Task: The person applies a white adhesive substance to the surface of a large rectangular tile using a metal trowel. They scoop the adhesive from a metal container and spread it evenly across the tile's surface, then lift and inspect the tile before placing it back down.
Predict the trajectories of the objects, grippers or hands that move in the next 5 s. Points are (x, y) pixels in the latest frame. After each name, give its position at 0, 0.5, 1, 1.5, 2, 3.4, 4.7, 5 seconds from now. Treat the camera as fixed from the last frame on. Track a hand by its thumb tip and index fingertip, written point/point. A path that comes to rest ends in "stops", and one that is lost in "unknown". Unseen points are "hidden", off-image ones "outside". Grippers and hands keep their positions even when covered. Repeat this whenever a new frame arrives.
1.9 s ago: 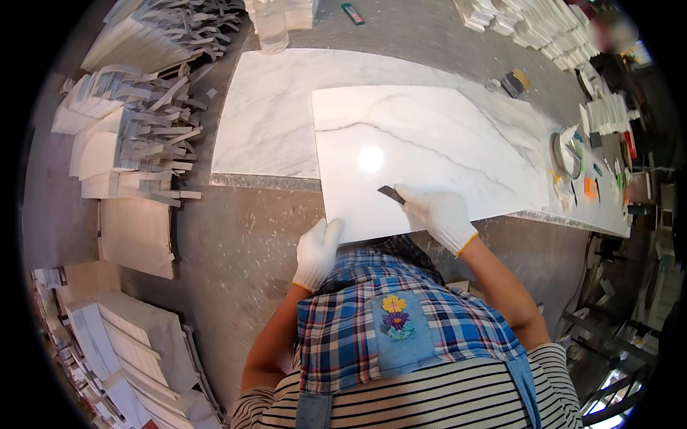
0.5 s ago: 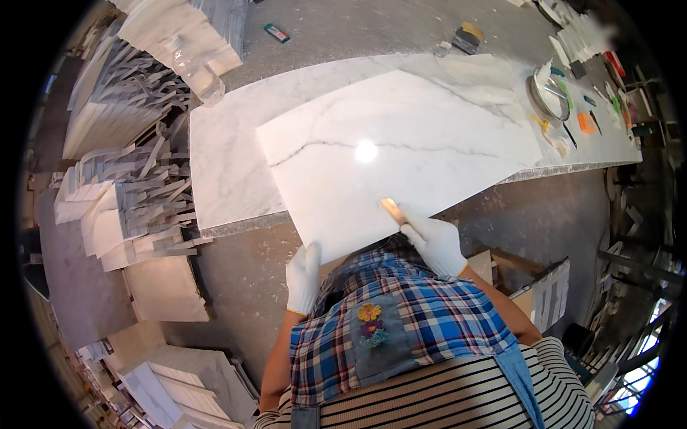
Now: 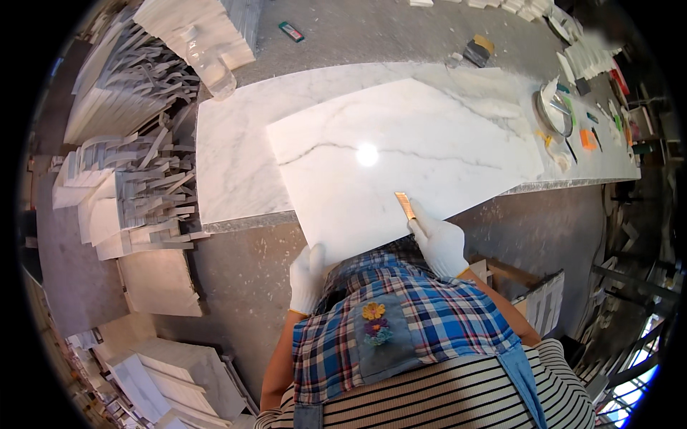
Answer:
metal scraper blade: (406, 207) (405, 196) (389, 165) (404, 161) (378, 140) (327, 216) (535, 137) (562, 127)
left hand: (317, 245)/(320, 246) (311, 245)/(306, 246) (380, 234)/(372, 190) (364, 166)/(344, 126) (270, 157)/(240, 147) (349, 227)/(348, 237) (378, 191)/(379, 203) (418, 184)/(414, 194)
right hand: (411, 225)/(414, 203) (414, 212)/(414, 190) (397, 181)/(395, 158) (411, 176)/(410, 161) (391, 152)/(388, 139) (352, 246)/(343, 197) (542, 152)/(540, 152) (569, 138)/(567, 139)

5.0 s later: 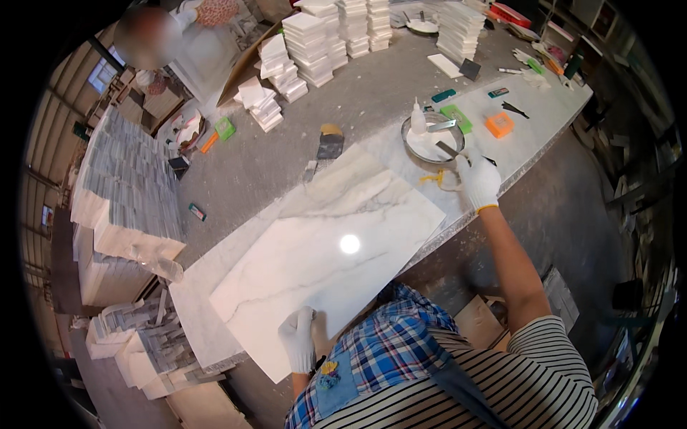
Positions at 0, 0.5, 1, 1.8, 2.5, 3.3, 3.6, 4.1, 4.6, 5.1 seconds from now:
large white marble tile: (327, 255) (327, 255) (327, 255) (328, 262) (332, 284) (333, 285) (340, 298) (332, 290) (372, 313) (443, 324)
left hand: (306, 310)/(313, 315) (320, 298)/(325, 304) (328, 295)/(333, 302) (261, 353)/(260, 363) (243, 354)/(259, 368) (235, 349)/(247, 351) (233, 353)/(247, 356) (232, 348)/(242, 347) (244, 333)/(248, 327) (379, 275)/(377, 274)
right hand: (459, 157)/(461, 157) (458, 145)/(459, 148) (458, 149)/(458, 140) (419, 198)/(417, 186) (430, 222)/(430, 216) (449, 259)/(451, 249) (455, 288)/(460, 287) (440, 261)/(440, 267) (492, 331)/(486, 333) (510, 405)/(497, 402)

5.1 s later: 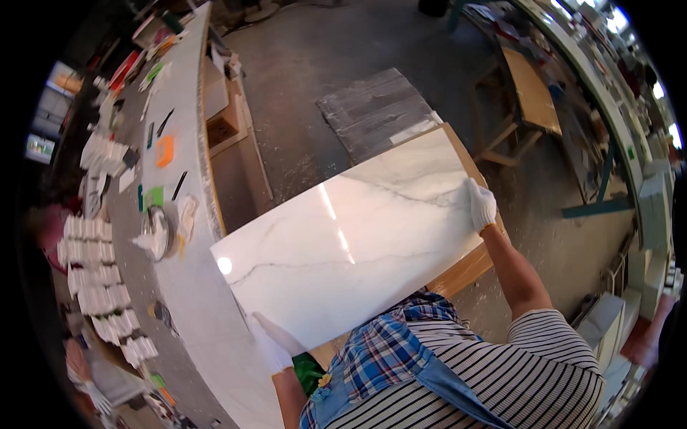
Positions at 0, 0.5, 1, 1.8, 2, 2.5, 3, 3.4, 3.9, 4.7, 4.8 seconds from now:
large white marble tile: (354, 238) (409, 200) (414, 194) (422, 193) (427, 197) (429, 197) (413, 204) (413, 203) (415, 194) (406, 186) (406, 186)
left hand: (249, 319)/(259, 314) (297, 201)/(306, 209) (306, 180)/(311, 190) (307, 178)/(310, 190) (306, 178)/(309, 190) (303, 177)/(304, 190) (299, 177)/(298, 190) (302, 177)/(301, 190) (306, 179)/(307, 193) (286, 250)/(298, 258) (266, 252)/(281, 258)
right hand: (472, 179)/(466, 192) (514, 214)/(506, 226) (509, 220)/(509, 224) (400, 250)/(412, 226) (405, 249)/(419, 227) (422, 243)/(440, 225) (434, 237)/(453, 221) (480, 247)/(502, 244) (465, 242)/(486, 233) (360, 254)/(360, 226) (354, 264)/(346, 244)

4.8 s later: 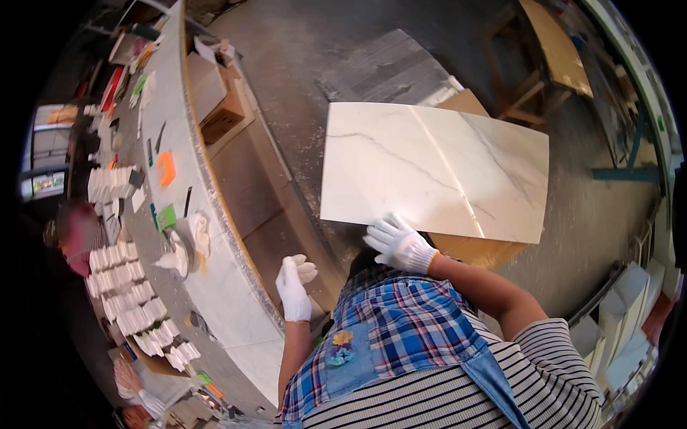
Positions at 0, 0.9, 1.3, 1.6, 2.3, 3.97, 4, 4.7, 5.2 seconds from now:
metal scraper blade: hidden (194, 229) (190, 231) (216, 229) (355, 234) (361, 245) (361, 245) (368, 251) (373, 262)
round metal bowl of white adhesive: (179, 253) (178, 250) (173, 251) (185, 252) (322, 245) (330, 238) (330, 238) (338, 245) (349, 262)
left hand: (286, 258)/(304, 259) (184, 260)/(195, 257) (181, 261)/(187, 256) (190, 265)/(196, 255) (316, 255)/(319, 247) (322, 251)/(325, 244) (321, 251)/(325, 245) (324, 257)/(325, 249) (336, 277)/(336, 269)
right hand: (379, 259)/(370, 239) (249, 250)/(238, 241) (269, 257)/(260, 247) (250, 257)/(236, 234) (363, 237)/(364, 234) (373, 243)/(374, 239) (373, 242)/(374, 239) (386, 248)/(384, 246) (393, 261)/(389, 258)

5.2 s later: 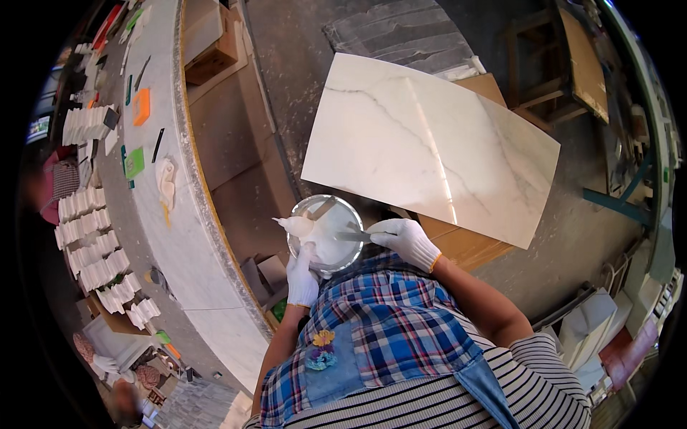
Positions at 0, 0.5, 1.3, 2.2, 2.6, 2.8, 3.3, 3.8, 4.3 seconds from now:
metal scraper blade: (352, 236) (358, 241) (411, 194) (433, 170) (395, 205) (374, 223) (366, 230) (365, 232) (408, 197)
round metal bowl of white adhesive: (325, 233) (330, 234) (331, 226) (329, 226) (334, 225) (341, 217) (344, 210) (344, 210) (334, 212)
left hand: (308, 246)/(309, 236) (314, 245)/(315, 235) (315, 237)/(314, 226) (314, 237)/(314, 226) (315, 235)/(314, 226) (319, 229)/(318, 220) (321, 221)/(322, 213) (320, 220)/(322, 211) (312, 225)/(312, 215)
right hand: (374, 238)/(371, 233) (380, 243)/(374, 239) (429, 204)/(423, 200) (451, 184)/(451, 174) (420, 210)/(419, 206) (396, 228)/(394, 223) (385, 234)/(382, 230) (384, 234)/(382, 231) (425, 206)/(422, 203)

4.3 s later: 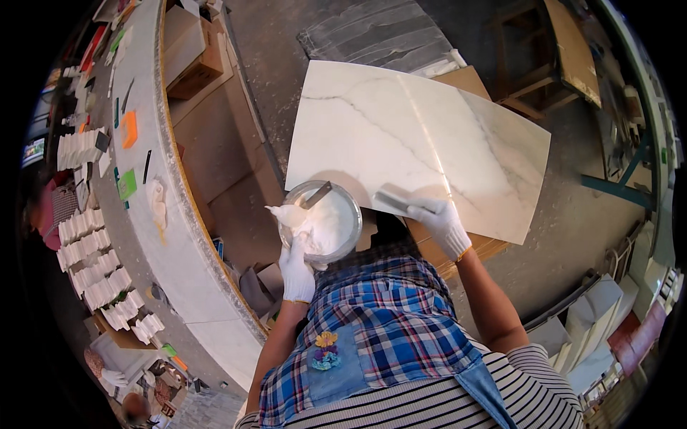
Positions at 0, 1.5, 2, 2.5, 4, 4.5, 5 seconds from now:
metal scraper blade: (393, 201) (403, 166) (402, 165) (409, 169) (376, 208) (433, 150) (372, 178)
round metal bowl of white adhesive: (321, 221) (311, 228) (310, 228) (302, 239) (293, 248) (292, 247) (299, 232)
left hand: (299, 235)/(300, 224) (294, 241)/(293, 230) (293, 245)/(292, 233) (289, 253)/(291, 244) (282, 263)/(283, 253) (282, 261)/(283, 252) (283, 248)/(284, 239)
right hand: (411, 209)/(409, 206) (422, 191)/(412, 172) (418, 187)/(412, 170) (420, 200)/(414, 178) (387, 226)/(385, 216) (444, 168)/(443, 155) (392, 194)/(389, 182)

